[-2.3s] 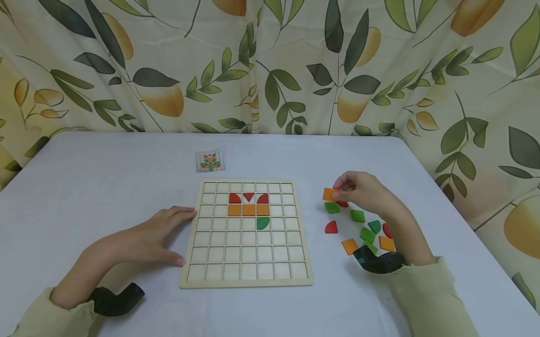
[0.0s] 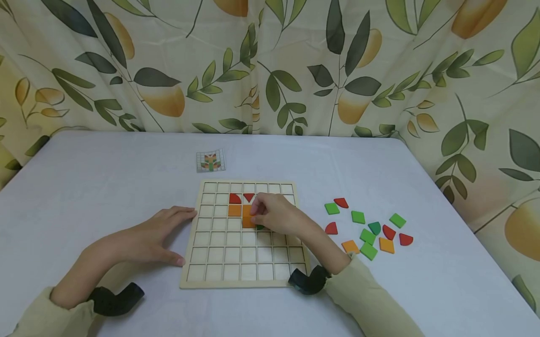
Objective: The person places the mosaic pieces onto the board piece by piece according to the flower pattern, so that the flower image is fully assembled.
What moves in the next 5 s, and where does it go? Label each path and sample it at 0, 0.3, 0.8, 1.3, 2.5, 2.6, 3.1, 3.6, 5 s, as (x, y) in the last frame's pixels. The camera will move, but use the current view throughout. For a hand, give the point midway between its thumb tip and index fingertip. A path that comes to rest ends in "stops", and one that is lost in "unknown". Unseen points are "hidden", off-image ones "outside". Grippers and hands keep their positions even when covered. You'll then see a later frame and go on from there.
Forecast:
right hand: (261, 218) (261, 220) (262, 221) (270, 215) (365, 215) (368, 217) (379, 224) (380, 229) (381, 231)

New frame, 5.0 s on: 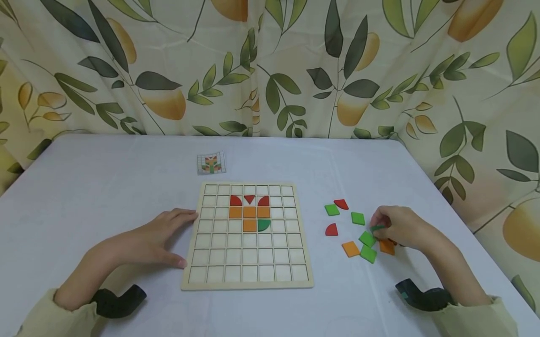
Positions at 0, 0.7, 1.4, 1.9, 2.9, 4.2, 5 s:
dark green quarter-circle tile: (376, 227) (346, 212) (294, 206) (260, 214) (234, 223) stops
right hand: (380, 232) (351, 216) (304, 209) (270, 213) (246, 221) (246, 228) (251, 217)

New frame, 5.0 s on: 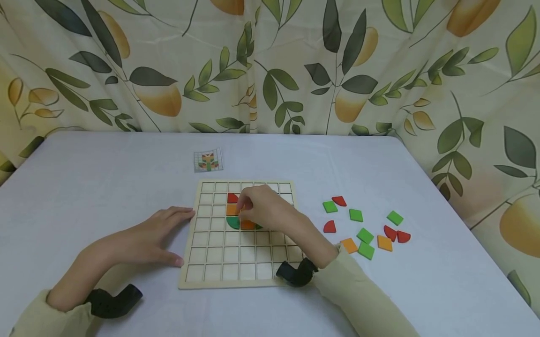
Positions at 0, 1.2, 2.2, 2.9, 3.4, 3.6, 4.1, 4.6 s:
light green square tile: (330, 207) (330, 207) (330, 207) (330, 207) (330, 206) (330, 205) (324, 203) (305, 199)
right hand: (248, 215) (308, 186) (338, 204) (339, 208) (340, 207) (340, 205) (335, 201) (317, 197)

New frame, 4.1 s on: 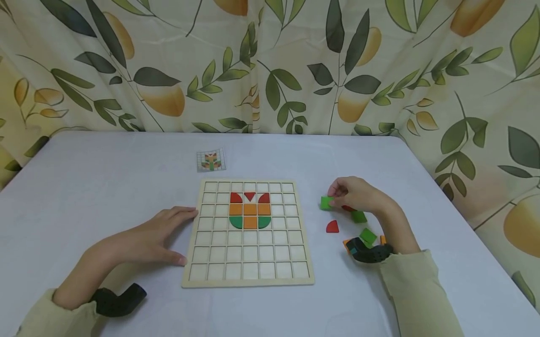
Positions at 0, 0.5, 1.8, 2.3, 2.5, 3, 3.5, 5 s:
light green square tile: (327, 203) (307, 199) (244, 219) (223, 233) (221, 235) stops
right hand: (338, 201) (320, 197) (258, 218) (239, 229) (235, 232) (232, 233) (233, 233) (237, 231)

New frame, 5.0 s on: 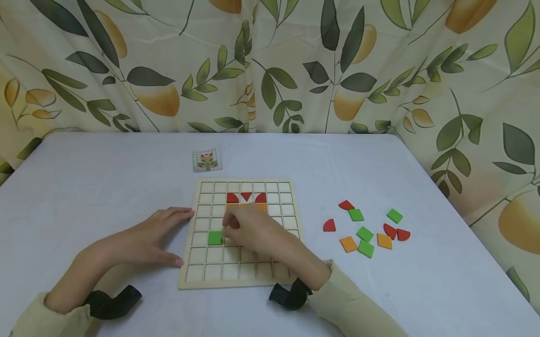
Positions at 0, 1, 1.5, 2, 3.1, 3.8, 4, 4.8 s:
red quarter-circle tile: (329, 226) (329, 226) (329, 226) (328, 226) (329, 225) (329, 225) (327, 224) (296, 220)
right hand: (233, 231) (298, 206) (328, 215) (335, 224) (335, 227) (336, 226) (336, 223) (308, 220)

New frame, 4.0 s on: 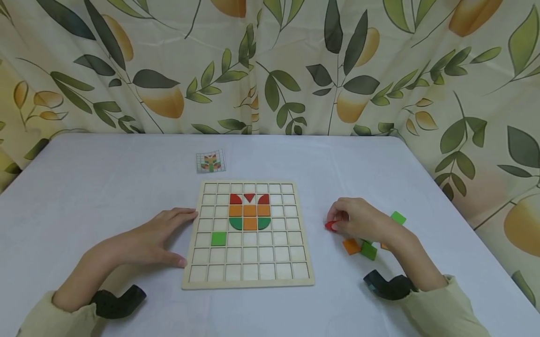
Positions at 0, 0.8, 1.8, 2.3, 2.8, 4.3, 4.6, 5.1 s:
red quarter-circle tile: (330, 226) (298, 222) (244, 231) (235, 234) (235, 235) stops
right hand: (339, 225) (311, 221) (254, 230) (243, 232) (244, 233) (246, 242) (248, 239) (265, 233)

